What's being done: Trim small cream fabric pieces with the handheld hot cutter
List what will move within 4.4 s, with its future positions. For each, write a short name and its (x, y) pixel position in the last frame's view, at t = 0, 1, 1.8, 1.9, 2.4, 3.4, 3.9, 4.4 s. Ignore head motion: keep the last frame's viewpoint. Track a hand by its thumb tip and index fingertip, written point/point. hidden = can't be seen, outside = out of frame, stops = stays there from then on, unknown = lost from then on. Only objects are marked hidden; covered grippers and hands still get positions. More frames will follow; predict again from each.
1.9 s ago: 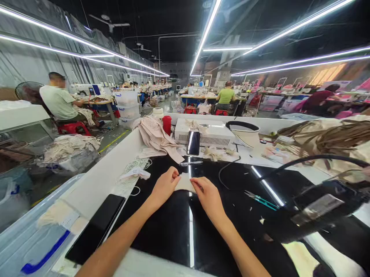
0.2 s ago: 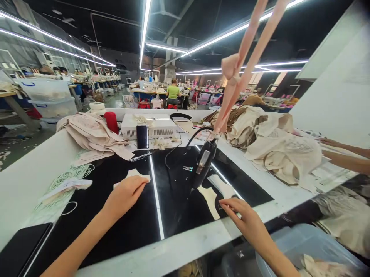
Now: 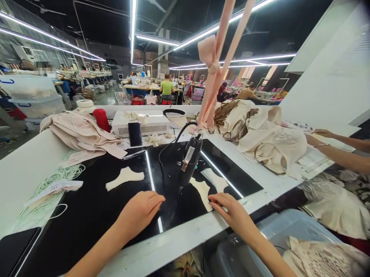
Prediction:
translucent white mesh piece: hidden hidden (215, 174) (212, 192) (179, 217) (138, 217) (150, 208) (147, 205)
left hand: (158, 200)/(164, 202) (198, 217)/(202, 206) (197, 216)/(201, 209) (196, 210)/(202, 208) (179, 209)/(178, 212) (136, 202)/(135, 205) (141, 204)/(146, 204) (140, 203)/(144, 202)
right hand: (211, 201)/(207, 200) (206, 198)/(206, 203) (231, 168)/(224, 171) (230, 179)/(219, 185) (188, 205)/(183, 200) (160, 216)/(160, 224) (167, 211)/(163, 213) (213, 179)/(211, 180)

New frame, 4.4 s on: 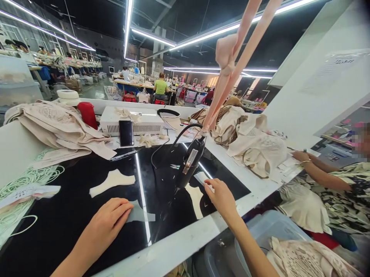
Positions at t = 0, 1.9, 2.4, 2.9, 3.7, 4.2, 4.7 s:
translucent white mesh piece: (138, 213) (133, 229) (135, 217) stops
left hand: (130, 212)/(134, 209) (135, 222)/(131, 224) (128, 210)/(124, 217) (127, 206)/(120, 221) (125, 203)/(119, 220) stops
right hand: (206, 183)/(204, 184) (135, 219)/(135, 219) (150, 213)/(152, 222) (152, 212)/(158, 226) (153, 211)/(160, 221) (155, 212)/(161, 221) (153, 218)/(160, 229)

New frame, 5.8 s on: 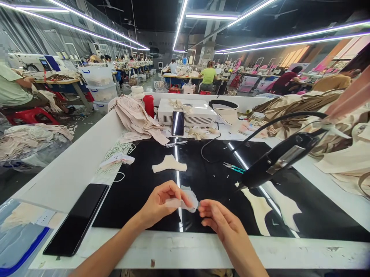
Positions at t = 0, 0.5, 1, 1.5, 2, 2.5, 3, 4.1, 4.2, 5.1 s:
translucent white mesh piece: (189, 199) (190, 204) (190, 198) (186, 195) (186, 196) (186, 196) (188, 192) (189, 191) (189, 191) (193, 204)
black handheld hot cutter: (277, 159) (277, 159) (277, 159) (277, 159) (277, 159) (277, 159) (277, 159) (277, 159) (277, 159) (255, 157)
left hand: (183, 203)/(178, 202) (184, 187)/(186, 193) (189, 193)/(185, 197) (180, 192)/(179, 196) (180, 192)/(179, 196) (179, 193)/(178, 196) (185, 197)/(189, 200) (189, 200)/(190, 198) (189, 200)/(190, 198) (190, 204)/(190, 201)
right hand: (212, 204)/(199, 206) (197, 204)/(196, 213) (197, 202)/(197, 203) (194, 201)/(190, 197) (193, 199)/(190, 198) (194, 199)/(189, 199) (193, 200)/(188, 199) (193, 200)/(189, 198) (193, 200)/(189, 196) unknown

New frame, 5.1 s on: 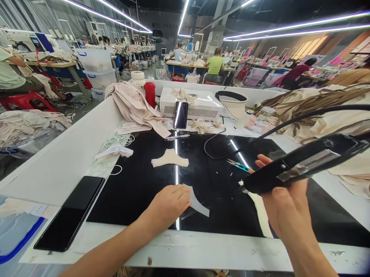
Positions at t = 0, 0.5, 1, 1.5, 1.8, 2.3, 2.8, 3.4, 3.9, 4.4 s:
black handheld hot cutter: (276, 159) (262, 157) (236, 158) (238, 158) (238, 157) (230, 156) (226, 155) (281, 186) (285, 190) (295, 191)

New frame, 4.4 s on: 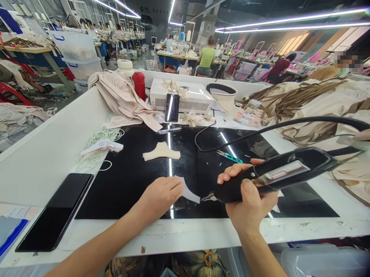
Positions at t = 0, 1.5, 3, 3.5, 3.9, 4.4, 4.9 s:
translucent white mesh piece: (187, 192) (168, 189) (166, 192) (175, 192) (177, 193) (176, 195) (175, 198)
black handheld hot cutter: (273, 174) (196, 154) (196, 158) (222, 156) (217, 157) (214, 158) (214, 165)
left hand: (180, 193)/(185, 189) (157, 191)/(156, 191) (148, 189)/(159, 192) (163, 197)/(173, 190) (171, 211)/(178, 186) (174, 215)/(180, 185) (174, 217)/(181, 183)
right hand: (238, 176)/(252, 162) (172, 161)/(186, 147) (170, 169)/(184, 151) (193, 163)/(211, 144) (191, 164)/(204, 147) (188, 163)/(200, 149) (189, 172)/(198, 156)

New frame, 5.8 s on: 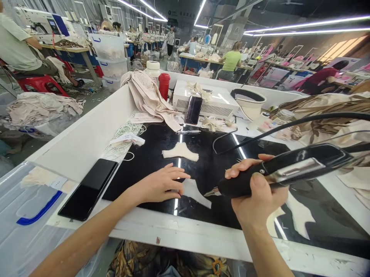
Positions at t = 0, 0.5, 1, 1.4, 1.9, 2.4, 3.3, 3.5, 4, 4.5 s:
black handheld hot cutter: (282, 171) (269, 170) (258, 166) (261, 170) (266, 180) (275, 191) (256, 171) (257, 171) (265, 176) (262, 182)
left hand: (180, 196)/(180, 198) (188, 188)/(194, 186) (192, 205)/(198, 188) (192, 218)/(198, 189) (193, 219)/(199, 189) (193, 215)/(199, 190) (189, 199)/(195, 199) (189, 196)/(194, 198) (188, 204)/(197, 197) (188, 212)/(198, 198)
right hand: (251, 170)/(262, 158) (237, 170)/(249, 158) (227, 168)/(242, 157) (229, 171)/(242, 160) (234, 182)/(244, 169) (238, 192)/(248, 177) (228, 170)/(242, 161) (229, 171)/(242, 161) (232, 176)/(244, 164) (229, 182)/(240, 169)

